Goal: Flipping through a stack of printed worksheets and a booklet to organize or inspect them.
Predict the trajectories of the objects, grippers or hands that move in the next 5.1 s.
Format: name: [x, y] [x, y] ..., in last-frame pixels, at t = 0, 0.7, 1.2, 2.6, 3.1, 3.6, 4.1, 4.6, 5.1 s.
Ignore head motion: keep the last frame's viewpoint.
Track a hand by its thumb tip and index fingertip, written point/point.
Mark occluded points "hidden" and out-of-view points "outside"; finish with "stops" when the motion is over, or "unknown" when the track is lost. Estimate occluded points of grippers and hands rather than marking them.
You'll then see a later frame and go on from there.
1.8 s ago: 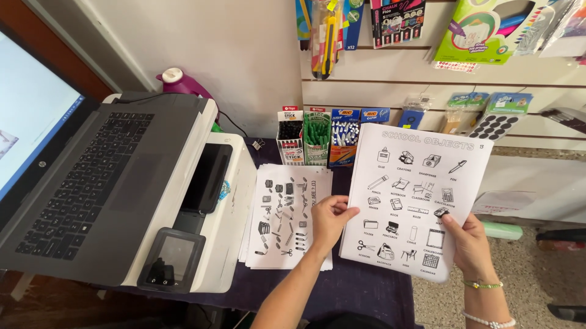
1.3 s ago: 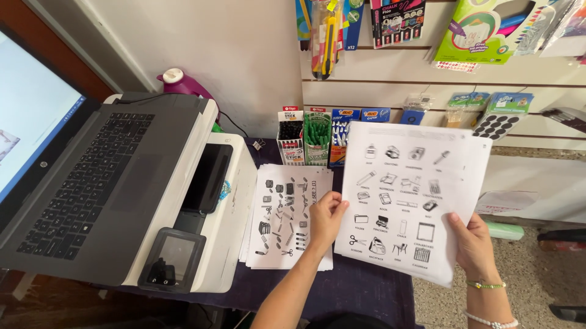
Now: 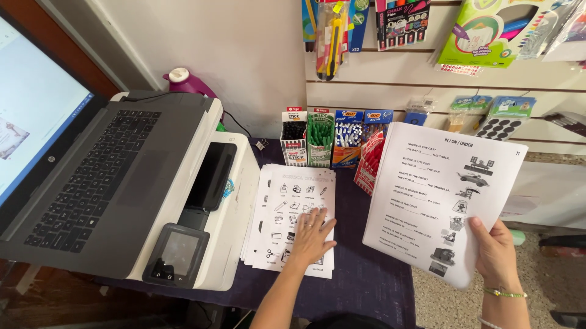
stack of printed worksheets: [441, 201] [426, 205] [422, 205] [478, 194] [483, 195] [469, 196] [434, 206] [425, 209] [426, 207]
In / On / Under worksheet: [441, 201] [426, 205] [424, 205] [478, 194] [484, 195] [469, 195] [435, 206] [426, 208] [422, 205]
left hand: [336, 241]/[335, 219] [354, 206]/[359, 196] [361, 213]/[362, 206] [318, 205]/[315, 209] [324, 217]/[337, 216] [320, 235]/[314, 215] [355, 216]/[356, 204] [370, 223]/[368, 216] [364, 216]/[361, 215]
right hand: [474, 220]/[472, 211] [459, 220]/[456, 213] [458, 221]/[455, 212] [508, 224]/[513, 211] [508, 224]/[512, 209] [495, 221]/[496, 211] [466, 226]/[462, 216] [457, 224]/[454, 217] [456, 222]/[455, 213]

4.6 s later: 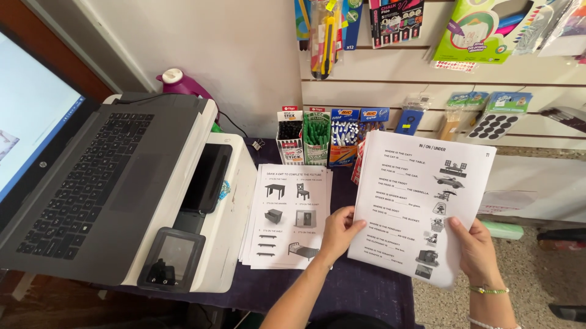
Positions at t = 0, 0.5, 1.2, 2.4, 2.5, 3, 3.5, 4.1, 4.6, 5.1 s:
stack of printed worksheets: [420, 207] [421, 205] [435, 201] [422, 202] [420, 203] [419, 204] [425, 201] [467, 193] [470, 195] [474, 196]
In / On / Under worksheet: [420, 207] [417, 203] [299, 209] [289, 217] [289, 217] [289, 217] [289, 217] [289, 217] hidden hidden
prepositions worksheet with box drawings: hidden hidden hidden hidden hidden hidden [352, 214] [343, 193] [295, 231] [289, 228]
sideways writing worksheet with children drawings: hidden hidden [435, 201] [422, 202] [420, 203] [420, 204] [427, 200] [467, 193] [470, 195] [474, 196]
left hand: [365, 222]/[363, 215] [359, 215]/[356, 214] [267, 222]/[268, 229] [329, 215]/[332, 204] [349, 214]/[350, 201] [358, 217]/[355, 204] [351, 214]/[345, 197] [299, 189]/[306, 189] [319, 198]/[322, 200] [315, 220]/[338, 212]
right hand: [453, 221]/[449, 214] [451, 220]/[450, 210] [466, 217]/[462, 206] [455, 217]/[451, 207] [453, 216]/[449, 206] [458, 217]/[454, 206] [461, 216]/[458, 205] [494, 220]/[493, 210] [499, 224]/[501, 211] [502, 226]/[504, 211]

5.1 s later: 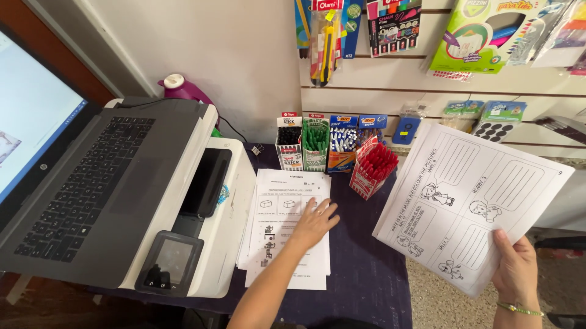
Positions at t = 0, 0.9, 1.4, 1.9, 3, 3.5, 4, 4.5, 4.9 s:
stack of printed worksheets: [471, 203] [448, 203] [420, 206] [415, 209] [426, 209] [431, 209] [427, 210] [415, 213] [415, 215]
sideways writing worksheet with children drawings: [471, 203] [449, 203] [422, 206] [415, 209] [341, 211] [289, 220] stops
left hand: [314, 226]/[336, 218] [310, 240]/[303, 219] [355, 214]/[349, 196] [361, 219]/[351, 201] [302, 211]/[303, 212] [257, 222]/[256, 228] [260, 225]/[254, 219] [346, 212]/[347, 200] [356, 218]/[357, 209]
right hand: [498, 232]/[500, 218] [479, 227]/[479, 215] [452, 223]/[449, 210] [451, 224]/[449, 211] [459, 223]/[456, 210] [467, 223]/[465, 213] [462, 224]/[460, 212] [452, 224]/[449, 213] [455, 226]/[452, 214]

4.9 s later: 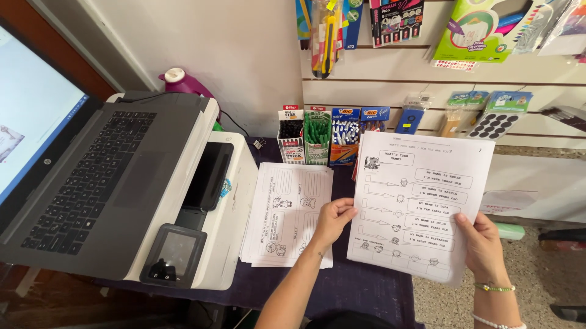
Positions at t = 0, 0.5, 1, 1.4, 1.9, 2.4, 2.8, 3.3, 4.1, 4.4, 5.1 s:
stack of printed worksheets: [418, 207] [418, 205] [421, 205] [472, 191] [488, 192] [486, 195] [476, 194] [455, 196] [410, 206] [410, 205] [430, 207]
name worksheet with row of faces on top: hidden hidden [349, 206] [354, 194] [301, 214] [289, 220] stops
What's Your Name worksheet: [420, 207] [419, 205] [422, 205] [472, 191] [487, 192] [486, 195] [476, 194] [455, 197] [410, 206] [407, 204] [393, 197]
left hand: [358, 211]/[360, 201] [358, 211]/[355, 200] [360, 212]/[353, 203] [314, 197]/[317, 195] [290, 188]/[304, 192] [322, 217]/[328, 218] [320, 232]/[321, 213] [316, 220]/[314, 204] [361, 209]/[355, 201] [360, 206]/[353, 200] [348, 197]/[345, 199]
right hand: [459, 217]/[456, 206] [458, 216]/[456, 205] [462, 215]/[459, 203] [499, 217]/[502, 203] [520, 224]/[528, 209] [515, 223]/[520, 208] [510, 221]/[513, 207] [488, 221]/[489, 203] [453, 215]/[450, 202] stops

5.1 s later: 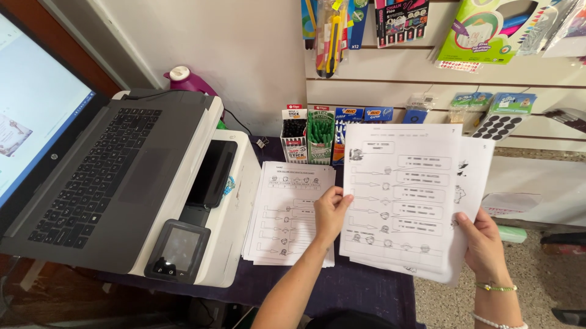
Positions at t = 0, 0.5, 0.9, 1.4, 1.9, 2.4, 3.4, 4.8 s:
stack of printed worksheets: [435, 207] [449, 204] [440, 204] [425, 204] [424, 204] [420, 203] [478, 185] [483, 191]
What's Your Name worksheet: [399, 196] [300, 213] [295, 214] [294, 214] [294, 214] [294, 214] [294, 214] hidden
girl drawing worksheet: hidden hidden hidden hidden hidden hidden [361, 198] [294, 217]
colours and characters matching worksheet: [467, 187] [449, 204] [440, 204] [426, 204] [425, 204] [423, 203] [478, 185] [485, 190]
left hand: [353, 196]/[350, 198] [270, 209]/[266, 201] [266, 212]/[267, 205] [335, 206]/[338, 198] [363, 211]/[367, 209] [362, 213]/[359, 203] [322, 200]/[324, 196] [323, 249]/[318, 222]
right hand: [460, 215]/[458, 200] [486, 219]/[487, 205] [478, 218]/[477, 204] [464, 214]/[461, 202] [462, 215]/[459, 203] [459, 215]/[458, 201] [508, 213]/[512, 209] [518, 219]/[520, 208]

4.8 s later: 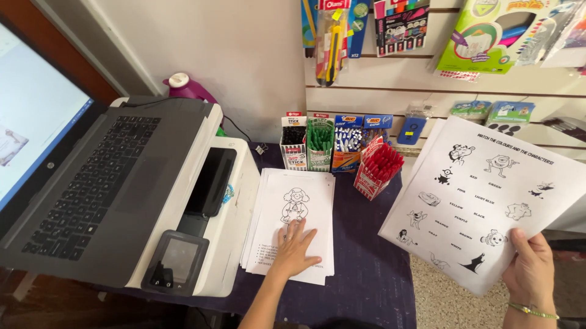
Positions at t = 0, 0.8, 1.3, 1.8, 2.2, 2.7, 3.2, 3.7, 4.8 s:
stack of printed worksheets: [480, 201] [432, 208] [413, 210] [434, 214] [433, 203] [434, 204] [422, 205] [419, 209] [454, 200]
colours and characters matching worksheet: [482, 201] [432, 210] [410, 210] [397, 205] [316, 206] [291, 223] stops
left hand: [320, 259]/[315, 230] [332, 226]/[328, 211] [358, 223]/[351, 214] [337, 211]/[337, 213] [277, 215]/[277, 215] [258, 229]/[262, 227] [342, 214]/[343, 201] [354, 217]/[352, 207] [333, 209]/[328, 219]
right hand: [515, 230]/[517, 218] [464, 226]/[461, 214] [452, 222]/[449, 213] [451, 221]/[446, 218] [464, 220]/[461, 210] [466, 221]/[463, 210] [458, 219]/[455, 211] [461, 219]/[457, 206] [486, 223]/[484, 211]

